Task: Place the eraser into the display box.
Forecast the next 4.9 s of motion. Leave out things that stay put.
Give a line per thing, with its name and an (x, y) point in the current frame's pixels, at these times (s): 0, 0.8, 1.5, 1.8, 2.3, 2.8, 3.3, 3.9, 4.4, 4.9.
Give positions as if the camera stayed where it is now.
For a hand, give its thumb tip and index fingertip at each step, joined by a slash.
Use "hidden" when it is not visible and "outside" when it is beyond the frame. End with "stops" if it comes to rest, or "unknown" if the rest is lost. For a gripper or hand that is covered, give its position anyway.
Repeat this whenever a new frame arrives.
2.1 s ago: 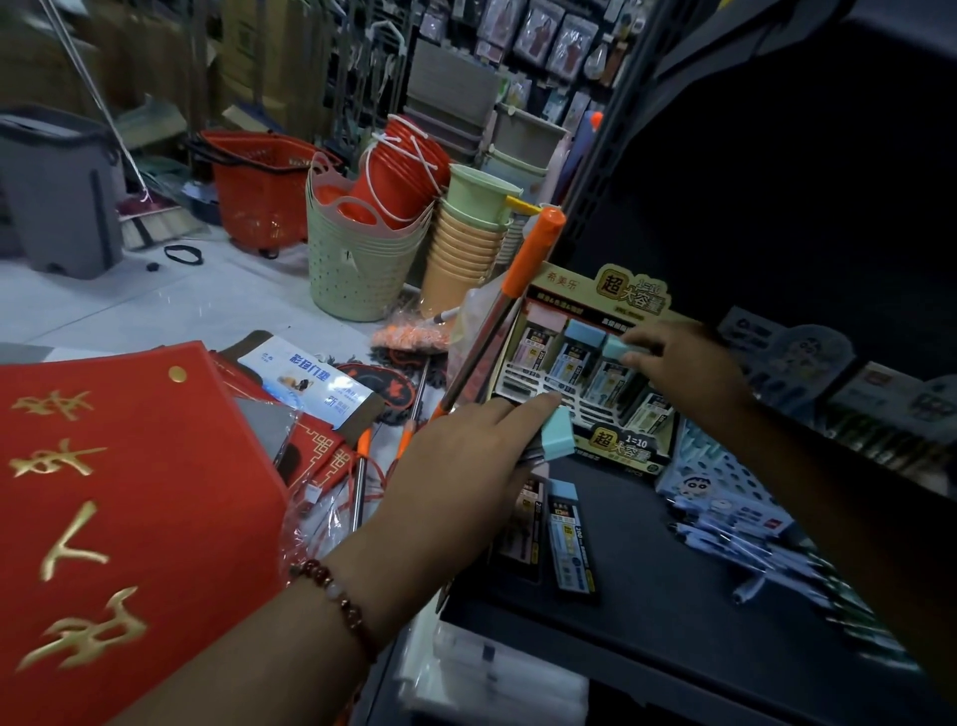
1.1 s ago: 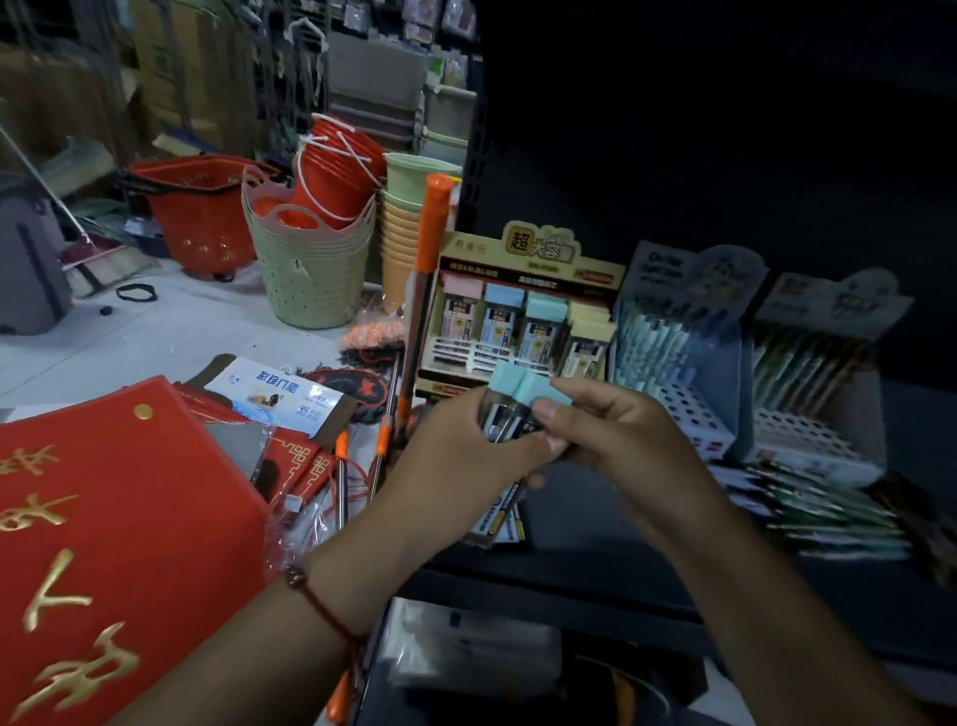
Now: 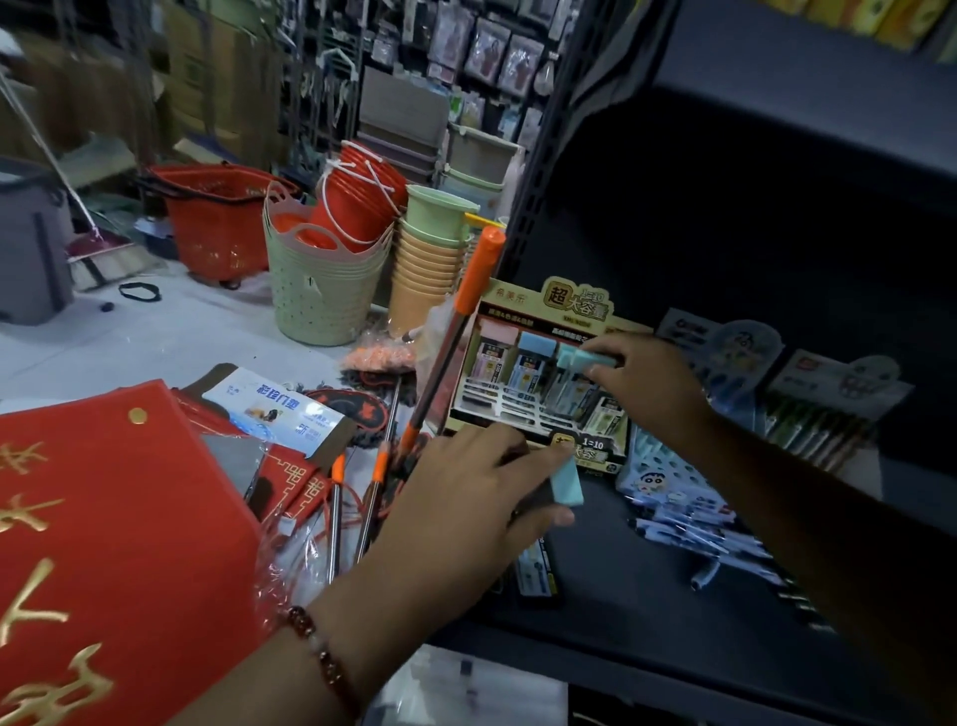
teal-capped eraser case: (561, 481) (532, 477) (539, 478) (543, 475) (598, 476) (609, 509) (617, 388) (567, 387) stops
left hand: (566, 504)/(562, 439) (536, 493)/(534, 436) (547, 493)/(545, 435) (555, 487)/(553, 431) (616, 470)/(596, 492) (620, 491)/(626, 462) (567, 508)/(561, 441) (542, 496)/(535, 426) (530, 496)/(523, 428) (531, 500)/(522, 434)
right hand: (590, 365)/(579, 346) (568, 354)/(554, 338) (580, 367)/(576, 346) (584, 375)/(574, 349) (604, 491)/(591, 461) (640, 474)/(641, 443) (647, 363)/(642, 342) (573, 364)/(565, 345) (575, 367)/(566, 349) (573, 362)/(571, 339)

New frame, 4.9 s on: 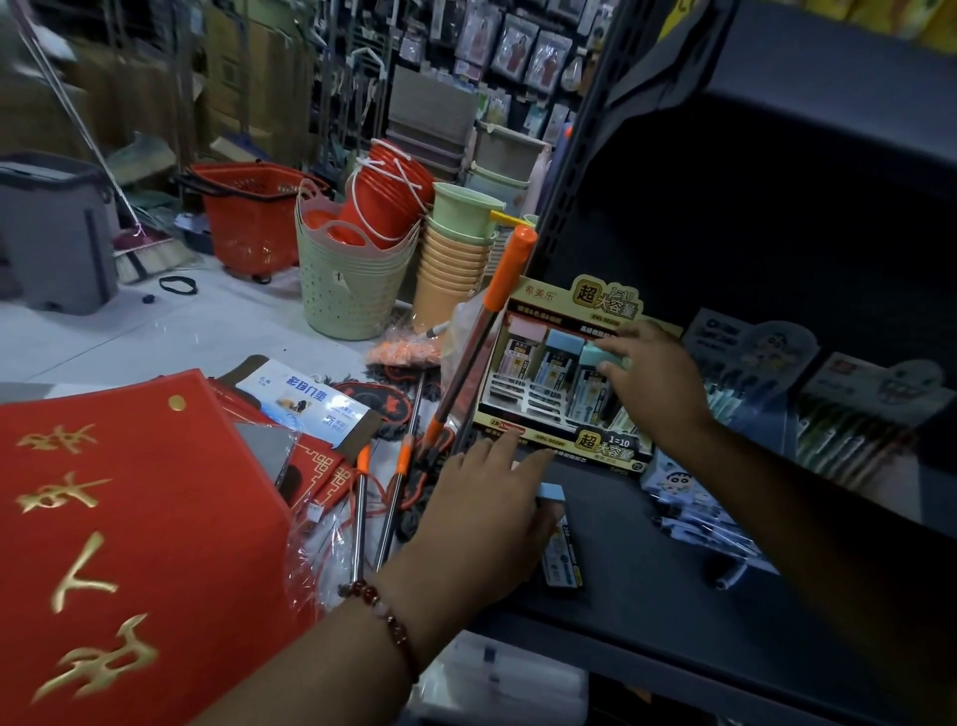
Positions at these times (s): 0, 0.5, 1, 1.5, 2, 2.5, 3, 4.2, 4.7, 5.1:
blue-capped eraser case: (559, 542) (559, 542) (559, 542) (586, 502) (572, 508) (602, 527) (649, 453) (558, 354) stops
pink-capped eraser case: hidden (528, 500) (528, 500) (544, 517) (568, 505) (604, 542) (552, 534) (490, 437) (495, 443) (497, 442)
pink-capped eraser case: hidden hidden hidden hidden hidden (533, 507) (514, 473) (482, 428) (487, 434) (488, 434)
left hand: (559, 494)/(551, 430) (540, 486)/(535, 425) (529, 507)/(518, 480) (528, 507)/(522, 504) (545, 495)/(561, 497) (590, 528)/(592, 510) (563, 505)/(556, 491) (509, 458)/(511, 401) (516, 458)/(515, 418) (522, 459)/(518, 421)
right hand: (601, 360)/(599, 338) (596, 395)/(611, 338) (543, 534)/(572, 493) (575, 503)/(570, 485) (567, 479)/(545, 490) (601, 496)/(563, 499) (649, 430)/(647, 418) (567, 336)/(560, 321) stops

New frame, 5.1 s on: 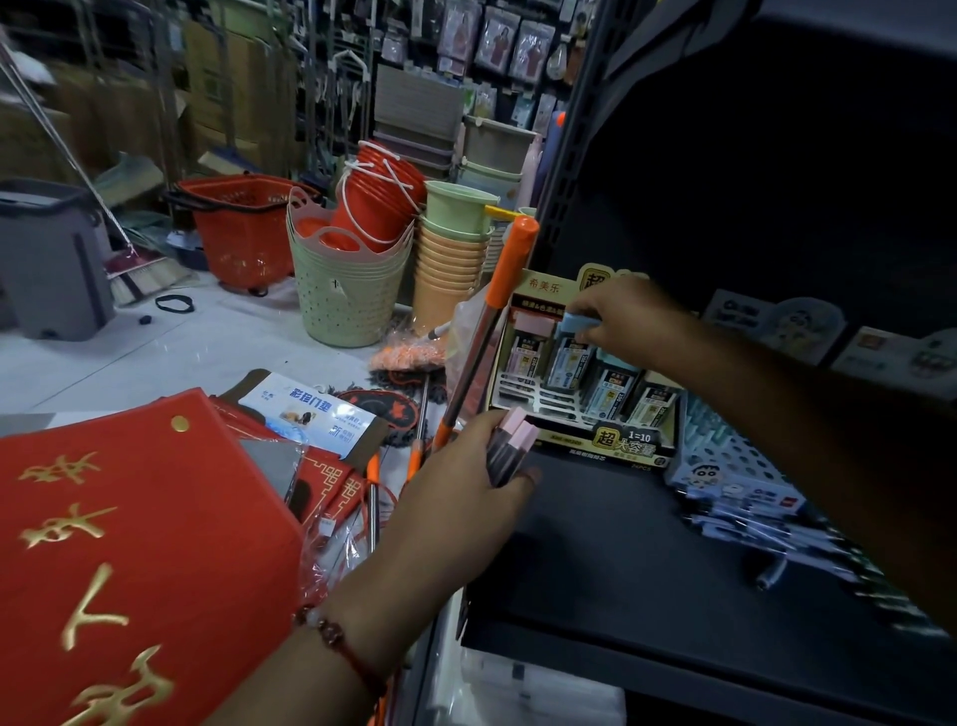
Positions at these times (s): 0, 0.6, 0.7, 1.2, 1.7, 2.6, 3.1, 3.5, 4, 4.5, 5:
pink-capped eraser case: (514, 452) (518, 450) (521, 450) (520, 447) (522, 459) (575, 521) (619, 438) (597, 400) (539, 324) (525, 343) (525, 353)
pink-capped eraser case: (502, 442) (507, 440) (508, 440) (508, 437) (510, 448) (511, 551) (574, 516) (571, 526) (544, 443) (548, 446) (550, 450)
pink-capped eraser case: hidden hidden hidden hidden hidden (489, 527) (565, 551) (568, 558) (541, 470) (547, 474) (548, 477)
left hand: (540, 466)/(533, 425) (541, 462)/(536, 421) (543, 462)/(538, 418) (544, 459)/(541, 423) (558, 470)/(540, 465) (550, 466)/(553, 510) (513, 565)/(573, 471) (495, 565)/(557, 480) (482, 505)/(512, 419) (497, 497)/(518, 425) (489, 519)/(521, 429)
right hand: (581, 335)/(566, 319) (558, 337)/(547, 323) (566, 336)/(557, 323) (577, 355)/(560, 308) (590, 373)/(577, 306) (598, 472)/(581, 441) (656, 418)/(650, 389) (630, 380)/(630, 350) (562, 293)/(557, 271) (537, 321)/(526, 296) (544, 329)/(533, 302)

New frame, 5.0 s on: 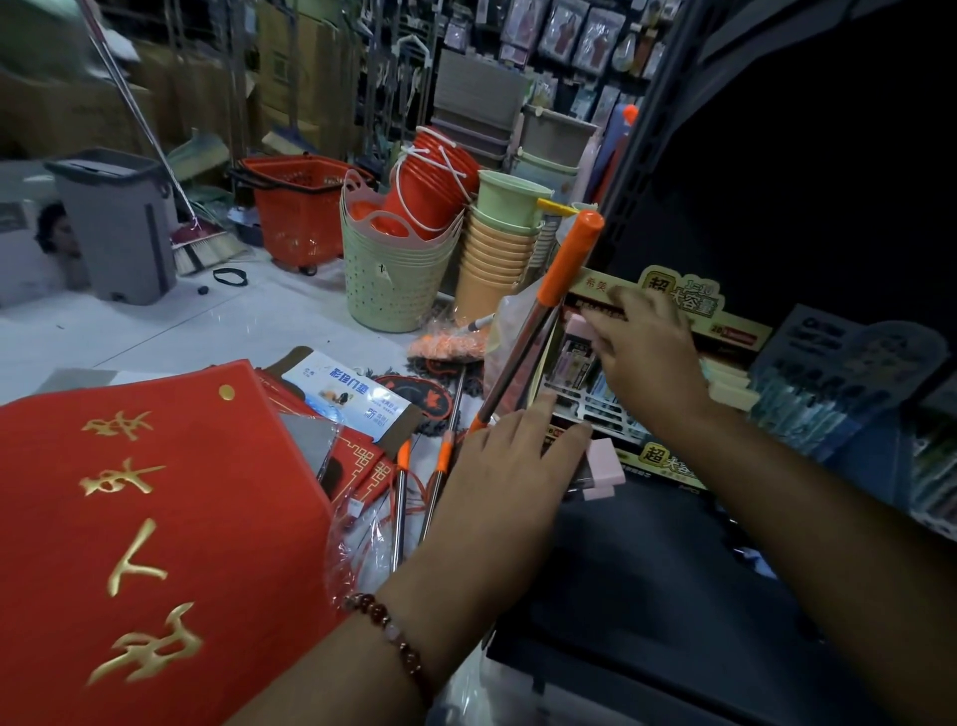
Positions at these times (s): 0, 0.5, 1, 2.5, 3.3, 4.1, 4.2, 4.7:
pink-capped eraser case: (597, 463) (602, 465) (577, 492) (625, 357) (586, 355) (575, 366) (575, 366) (603, 359)
pink-capped eraser case: (592, 491) (596, 494) (534, 454) (545, 454) (563, 465) (549, 461) (553, 460) (555, 430)
left hand: (524, 528)/(566, 437) (558, 486)/(598, 408) (600, 478)/(598, 457) (557, 462)/(552, 416) (579, 473)/(571, 425) (564, 467)/(561, 421) (567, 468)/(562, 419) (564, 423)/(580, 445)
right hand: (598, 332)/(588, 303) (615, 366)/(594, 286) (611, 437)/(587, 413) (647, 339)/(647, 313) (595, 326)/(594, 297) (598, 359)/(593, 320) (603, 360)/(597, 315) (582, 414)/(562, 369)

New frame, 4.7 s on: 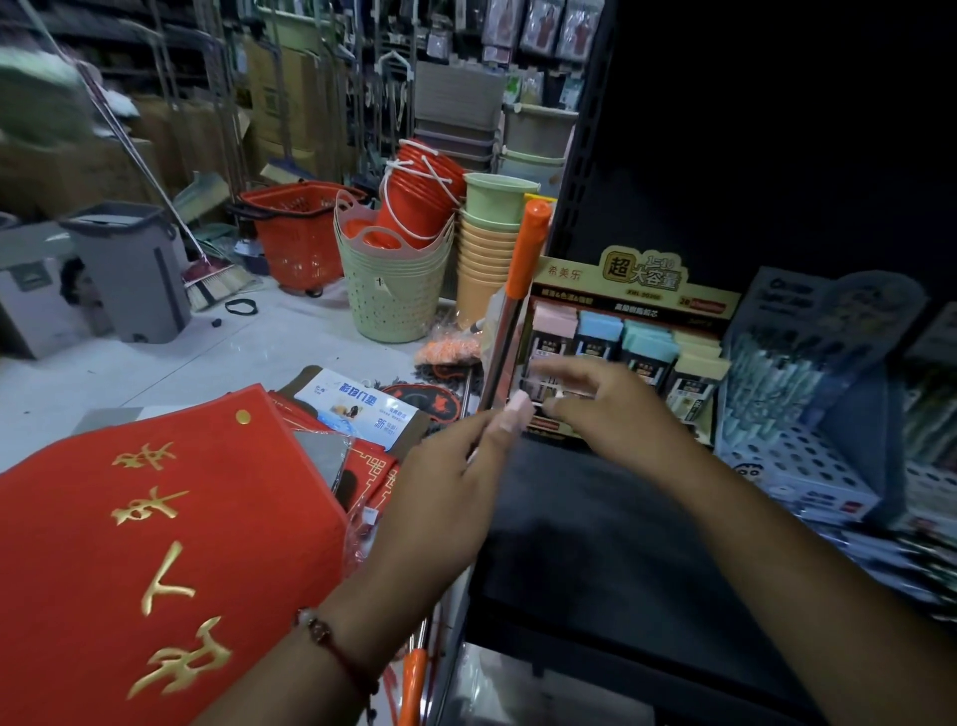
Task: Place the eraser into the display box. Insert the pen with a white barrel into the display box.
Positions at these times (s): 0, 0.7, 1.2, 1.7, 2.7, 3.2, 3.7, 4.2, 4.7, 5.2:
pink-capped eraser case: (511, 416) (595, 397) (559, 352) (542, 360) (551, 357) stops
white-barrel pen: hidden hidden hidden hidden hidden hidden hidden (809, 518) (881, 507) (909, 502)
white-barrel pen: hidden hidden hidden hidden hidden hidden hidden hidden (836, 493) (889, 628)
white-barrel pen: hidden hidden hidden hidden hidden hidden hidden hidden (856, 507) (870, 632)
left hand: (512, 408)/(535, 428) (565, 482)/(562, 423) (559, 497)/(543, 431) (551, 494)/(541, 422) (704, 596)/(673, 491) (809, 681)/(783, 565) (815, 603)/(796, 511) (806, 578)/(787, 494) (831, 588)/(806, 495) (899, 534)/(864, 587)
right hand: (543, 399)/(522, 357) (611, 359)/(608, 324) (582, 328)/(577, 296) (561, 341)/(558, 301) (713, 603)/(725, 491) (885, 626)/(864, 525) (810, 548)/(800, 505) (821, 554)/(807, 502) (881, 534)/(864, 543) (850, 574)/(838, 612)

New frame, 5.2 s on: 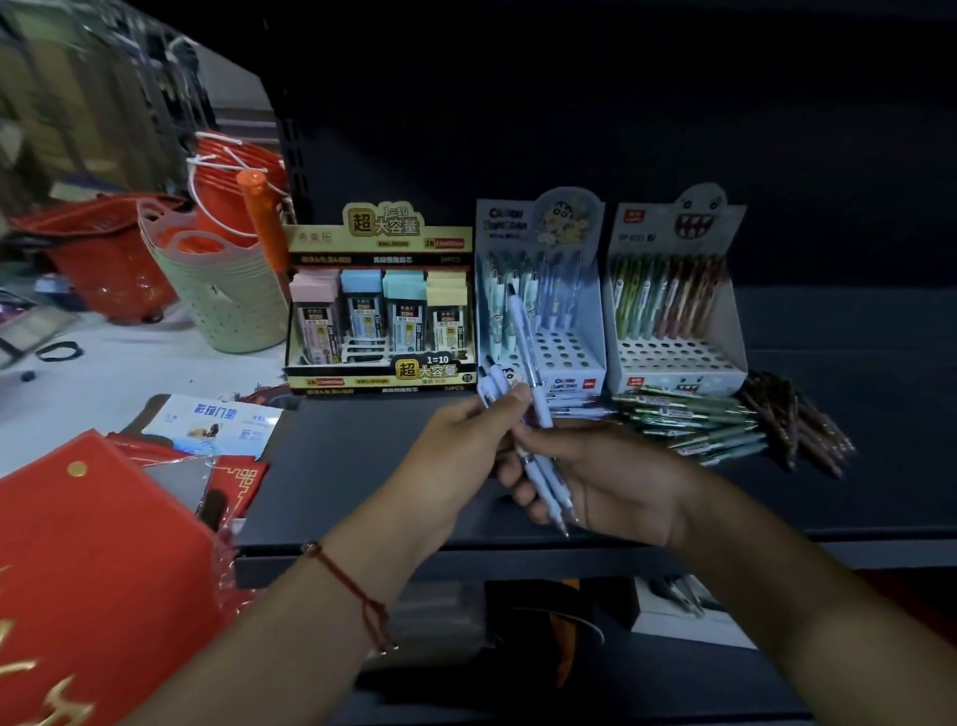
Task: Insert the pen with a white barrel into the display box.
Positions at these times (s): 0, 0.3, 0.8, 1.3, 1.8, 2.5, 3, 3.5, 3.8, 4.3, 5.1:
white-barrel pen: (529, 359) (511, 405) (516, 405) (564, 336) (568, 298) (549, 305) (553, 295) stops
white-barrel pen: (535, 457) (492, 420) (505, 408) (487, 330) (494, 333) (487, 328) (497, 376) (580, 372) (594, 361) (588, 284) (562, 291)
white-barrel pen: (523, 464) (489, 447) (490, 426) (466, 347) (477, 347) (473, 343) (476, 395) (514, 363) (510, 352) (497, 339) (493, 342)
left hand: (531, 386)/(534, 435) (486, 365)/(513, 383) (524, 352)/(536, 367) (491, 333)/(505, 357) (495, 346)/(504, 339) (488, 343)/(502, 335) (497, 351)/(511, 346) (524, 354)/(532, 396) (511, 354)/(523, 388) (500, 338)/(508, 342) (495, 343)/(506, 345)
right hand: (504, 426)/(494, 456) (501, 464)/(463, 499) (505, 397)/(511, 355) (562, 319)/(548, 316) (567, 292)/(561, 311) (547, 308)/(544, 312) (504, 346)/(487, 356) (595, 343)/(568, 330) (591, 350)/(590, 331) (586, 284)/(586, 277) (567, 307)/(557, 316)

